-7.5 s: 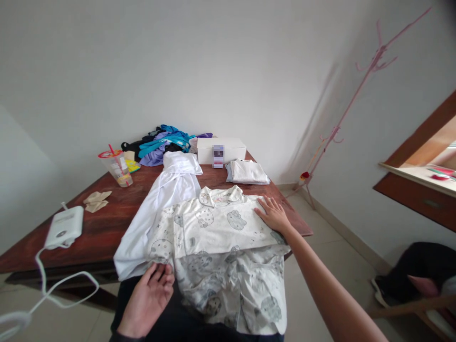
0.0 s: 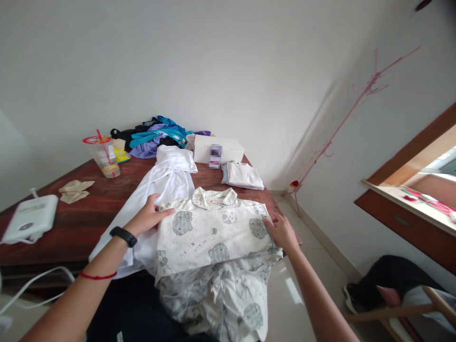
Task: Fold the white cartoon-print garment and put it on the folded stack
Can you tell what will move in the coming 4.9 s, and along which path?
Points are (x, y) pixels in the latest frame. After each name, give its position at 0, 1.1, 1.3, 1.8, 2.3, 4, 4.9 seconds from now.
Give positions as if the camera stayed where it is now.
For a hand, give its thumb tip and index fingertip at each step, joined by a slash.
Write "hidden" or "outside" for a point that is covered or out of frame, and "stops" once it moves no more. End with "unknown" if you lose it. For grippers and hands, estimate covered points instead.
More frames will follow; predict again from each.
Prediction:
white cartoon-print shirt: (217, 252) (188, 220) (187, 228) (188, 225) stops
left hand: (174, 209)/(161, 196) (135, 163)/(128, 149) (140, 190)/(141, 183) (181, 178)/(180, 170) (196, 178)/(192, 180) (185, 178)/(186, 174) (176, 168)/(169, 166)

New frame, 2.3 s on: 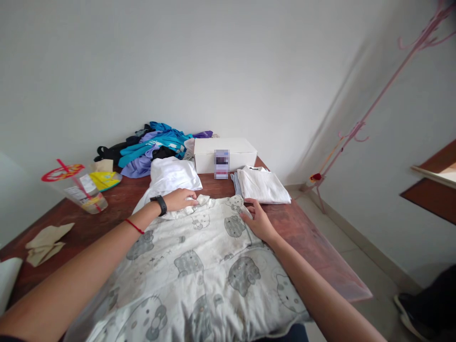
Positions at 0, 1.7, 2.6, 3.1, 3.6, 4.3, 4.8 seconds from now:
left hand: (200, 203)/(196, 203) (186, 203)/(187, 194) (172, 194)/(163, 191) (180, 194)/(177, 191) (199, 192)/(197, 183) (202, 197)/(206, 193) (205, 191)/(194, 187)

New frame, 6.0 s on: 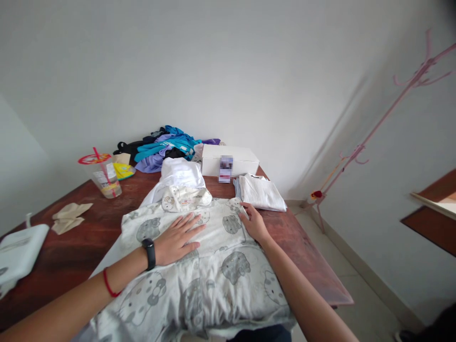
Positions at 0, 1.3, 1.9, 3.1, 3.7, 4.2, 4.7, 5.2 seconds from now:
white cartoon-print shirt: (199, 266) (196, 261) (196, 263) (176, 271) (175, 276) (183, 272) (165, 280) (170, 279)
right hand: (240, 213)/(240, 205) (239, 214)/(239, 206) (240, 213)/(243, 206) (190, 225)/(202, 228) (216, 297)/(224, 287) outside (198, 320)/(200, 327) (217, 293)/(223, 272)

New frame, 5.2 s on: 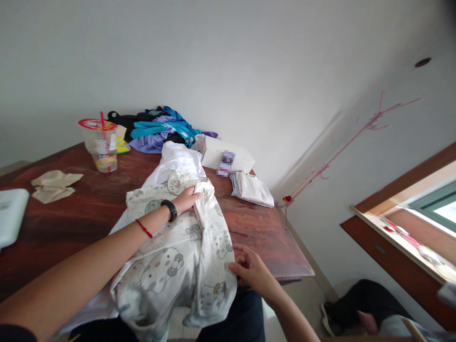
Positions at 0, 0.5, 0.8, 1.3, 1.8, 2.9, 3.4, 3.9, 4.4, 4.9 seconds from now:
white cartoon-print shirt: (180, 255) (181, 255) (181, 257) (183, 262) (187, 255) (187, 250) (194, 253) (189, 255) (189, 256) (191, 258)
left hand: (204, 193)/(203, 193) (202, 191)/(202, 186) (201, 192)/(202, 187) (201, 201)/(193, 180) (134, 254)/(128, 235) (155, 218)/(146, 199) (152, 220)/(162, 208) (142, 247)/(136, 218) (130, 266)/(136, 249) (140, 298)/(138, 290)
right hand: (228, 265)/(227, 250) (226, 289)/(222, 286) (224, 313)/(221, 293) (239, 310)/(237, 309) (232, 277)/(230, 284) outside/(115, 335) outside/(127, 311) (120, 306)/(130, 281) (119, 304)/(122, 277) (133, 307)/(134, 299)

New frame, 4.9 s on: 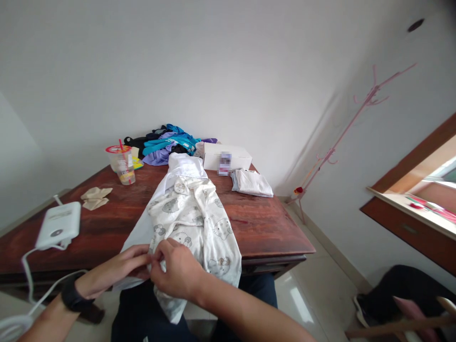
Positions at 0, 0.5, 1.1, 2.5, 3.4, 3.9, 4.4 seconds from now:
white cartoon-print shirt: (194, 236) (194, 236) (197, 236) (211, 235) (212, 238) (212, 239) (229, 226)
left hand: (158, 258)/(158, 258) (154, 293)/(160, 254) (166, 258)/(169, 249) (207, 188)/(207, 189) (214, 191)/(215, 190) (217, 187)/(209, 180) (200, 164)/(190, 161)
right hand: (155, 265)/(155, 260) (168, 265)/(165, 251) (190, 263)/(187, 258) (231, 274)/(228, 277) (230, 287)/(230, 283) (231, 284)/(230, 280) (276, 237)/(278, 242)

